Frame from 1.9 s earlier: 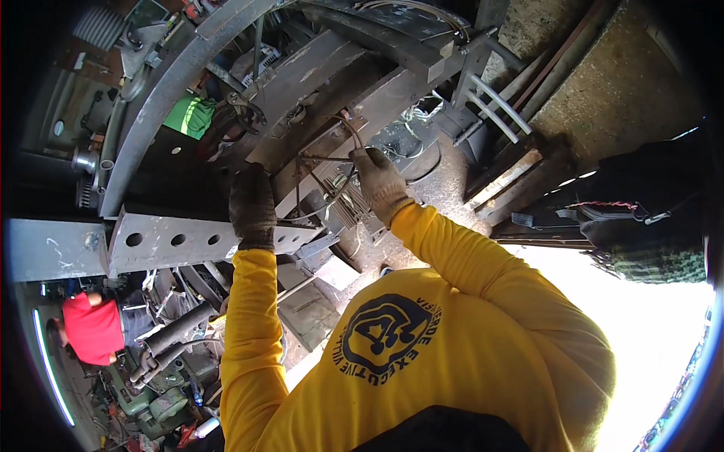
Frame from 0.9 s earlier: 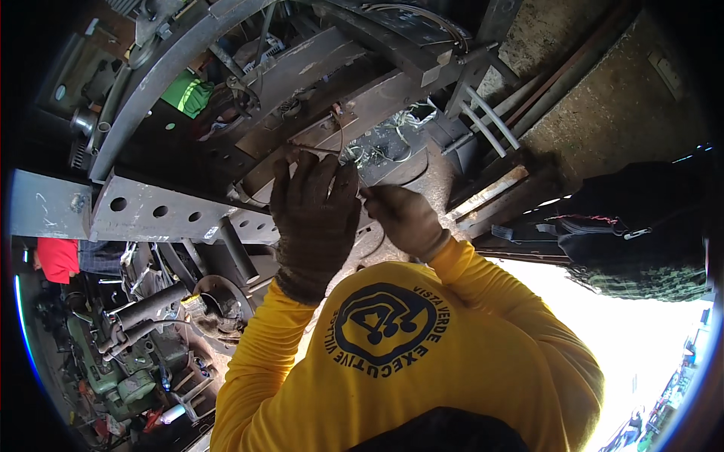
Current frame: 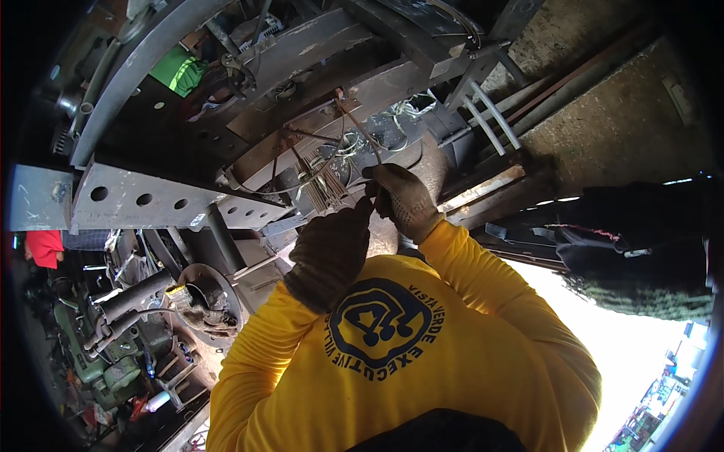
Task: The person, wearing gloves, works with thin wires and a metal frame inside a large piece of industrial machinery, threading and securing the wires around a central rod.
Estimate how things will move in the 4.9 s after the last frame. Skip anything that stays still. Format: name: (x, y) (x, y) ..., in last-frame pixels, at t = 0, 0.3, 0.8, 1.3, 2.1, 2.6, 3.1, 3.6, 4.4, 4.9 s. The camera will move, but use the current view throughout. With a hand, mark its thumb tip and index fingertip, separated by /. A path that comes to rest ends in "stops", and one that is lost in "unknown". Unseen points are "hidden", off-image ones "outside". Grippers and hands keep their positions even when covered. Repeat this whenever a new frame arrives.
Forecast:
thin rusty metal rod: (376, 153) (367, 155) (367, 151) (361, 145) (356, 137) (347, 126) (352, 124) (348, 120) (343, 115) (343, 113)
left hand: (360, 230)/(366, 197) (350, 231)/(357, 201) (366, 221)/(358, 204) (350, 225)/(347, 203) (348, 204)/(343, 187) (330, 198)/(333, 166) (349, 181)/(347, 155) (317, 181)/(333, 150) (335, 170)/(342, 138) (330, 171)/(339, 141)
right hand: (376, 168)/(364, 176) (365, 173)/(352, 184) (386, 123)/(350, 143) (374, 113)/(327, 133) (367, 107)/(323, 131) (376, 114)/(336, 132) (363, 106)/(324, 126) (357, 129)/(332, 135) (352, 126)/(324, 135) (350, 127)/(325, 136)

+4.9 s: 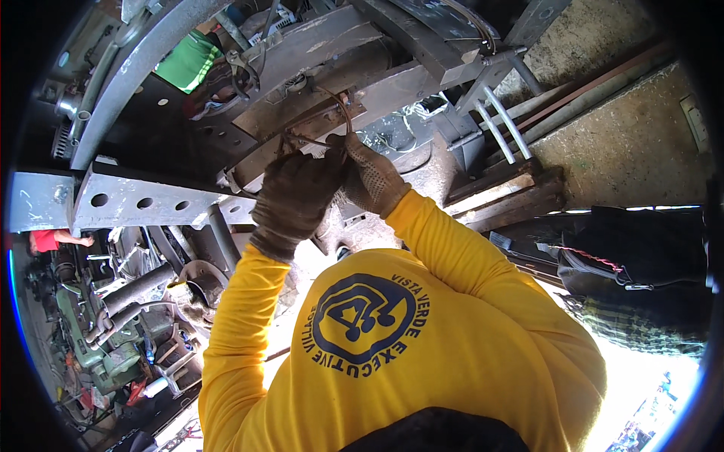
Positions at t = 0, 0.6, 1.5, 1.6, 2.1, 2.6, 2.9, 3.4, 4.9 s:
thin rusty metal rod: (347, 119) (346, 118) (345, 116) (343, 117) (345, 116) (324, 131) (342, 115) (354, 79) (435, 2)
left hand: (332, 179)/(342, 149) (333, 176)/(340, 152) (338, 172)/(338, 146) (338, 172)/(338, 149) (338, 175)/(337, 154) (294, 174)/(293, 159) (264, 163)/(269, 154) (274, 151)/(280, 130) (278, 143)/(269, 142)
right hand: (355, 133)/(329, 141) (351, 136)/(325, 142) (350, 133)/(322, 140) (350, 133)/(324, 140) (350, 134)/(325, 142) (401, 129)/(397, 114) (451, 105)/(382, 112) (446, 100)/(425, 105) (462, 28)/(468, 18)

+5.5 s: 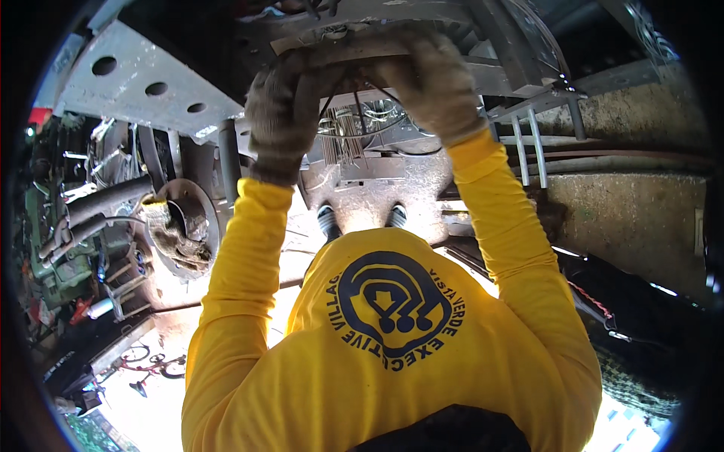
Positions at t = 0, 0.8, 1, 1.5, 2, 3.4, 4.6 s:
thin rusty metal rod: hidden hidden hidden hidden (339, 196) (451, 124) (445, 145)
left hand: (314, 85)/(314, 66) (329, 179)/(330, 181) (329, 172)/(330, 176) (330, 171)/(330, 175) (345, 219)/(346, 223) (327, 52)/(323, 38) (331, 63)/(330, 48)
right hand: (382, 68)/(398, 36) (363, 91)/(361, 57) (373, 101)/(361, 56) (370, 104)/(359, 54) (355, 101)/(365, 59) (468, 180)/(469, 159) (447, 189)/(441, 170)

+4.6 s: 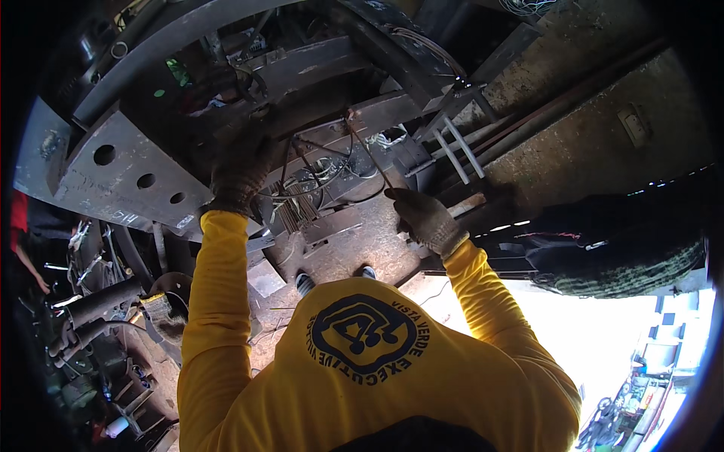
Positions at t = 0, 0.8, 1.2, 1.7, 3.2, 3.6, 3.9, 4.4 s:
thin rusty metal rod: (382, 175) (378, 184) (367, 192) (368, 186) (351, 168) (348, 167) (349, 161) (350, 160)
left hand: (273, 138)/(268, 126) (263, 137)/(256, 139) (270, 136)/(262, 140) (274, 136)/(267, 131) (281, 143)/(274, 134) (279, 141)/(273, 132) (280, 140)/(275, 131) (276, 149)/(270, 139)
right hand: (397, 208)/(387, 197) (396, 195)/(373, 196) (372, 207)/(350, 207) (365, 213)/(348, 197) (345, 173)/(328, 175) (330, 186)/(325, 176) (335, 185)/(330, 172) (340, 164)/(317, 169)

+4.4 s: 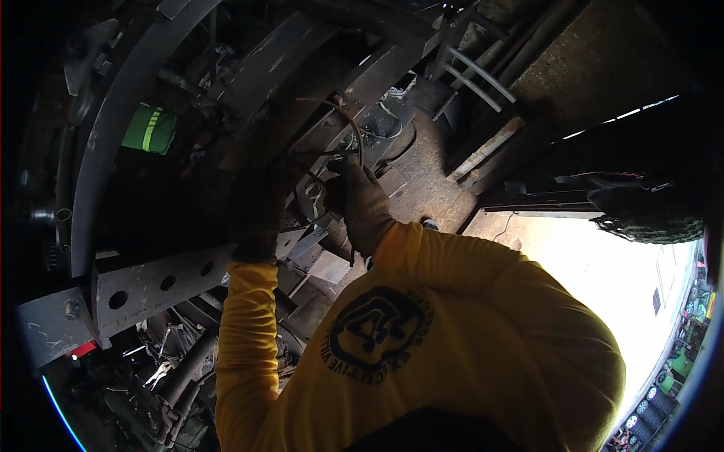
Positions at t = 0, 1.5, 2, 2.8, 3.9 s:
thin rusty metal rod: (361, 145) (360, 143) (351, 123) (351, 121) (333, 106)
right hand: (351, 155)/(330, 168) (352, 155)/(326, 171) (349, 158)/(343, 154) (355, 148)/(330, 164) (359, 133)/(330, 151)

